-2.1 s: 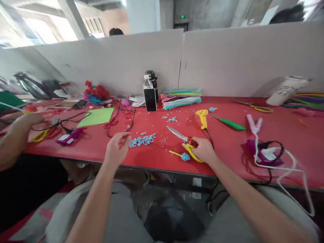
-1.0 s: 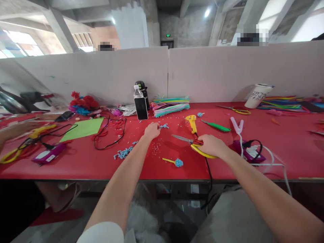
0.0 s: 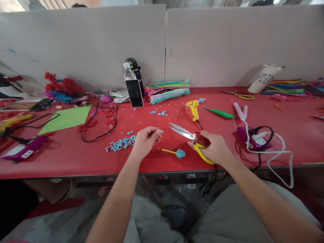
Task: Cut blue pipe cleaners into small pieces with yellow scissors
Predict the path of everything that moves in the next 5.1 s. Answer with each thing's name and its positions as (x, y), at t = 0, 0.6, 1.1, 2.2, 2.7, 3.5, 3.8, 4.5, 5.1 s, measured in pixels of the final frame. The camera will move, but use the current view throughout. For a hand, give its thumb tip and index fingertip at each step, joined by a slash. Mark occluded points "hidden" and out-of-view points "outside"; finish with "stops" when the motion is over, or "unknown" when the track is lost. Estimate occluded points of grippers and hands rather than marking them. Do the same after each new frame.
yellow-handled scissors: (193, 138) (186, 142) stops
left hand: (160, 131)/(160, 135) (158, 135)/(158, 142) (158, 135)/(159, 141) stops
right hand: (191, 144)/(198, 142) (189, 147)/(193, 147) (189, 148)/(193, 146) (188, 147)/(194, 147) (189, 148)/(196, 148) stops

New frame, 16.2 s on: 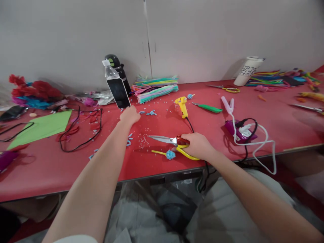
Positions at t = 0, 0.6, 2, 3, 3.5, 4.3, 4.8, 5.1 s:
short blue pipe cleaner piece: hidden hidden (137, 111) (148, 134) stops

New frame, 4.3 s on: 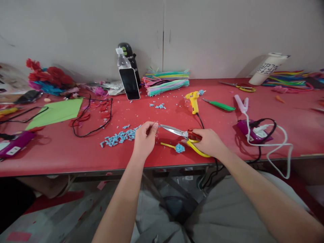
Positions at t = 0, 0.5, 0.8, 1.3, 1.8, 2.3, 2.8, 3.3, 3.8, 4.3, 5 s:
left hand: (158, 125)/(158, 130) (158, 125)/(159, 130) (157, 124)/(158, 130) (157, 124)/(158, 131) (157, 124)/(157, 132) (156, 124)/(157, 133) (156, 124)/(156, 135) stops

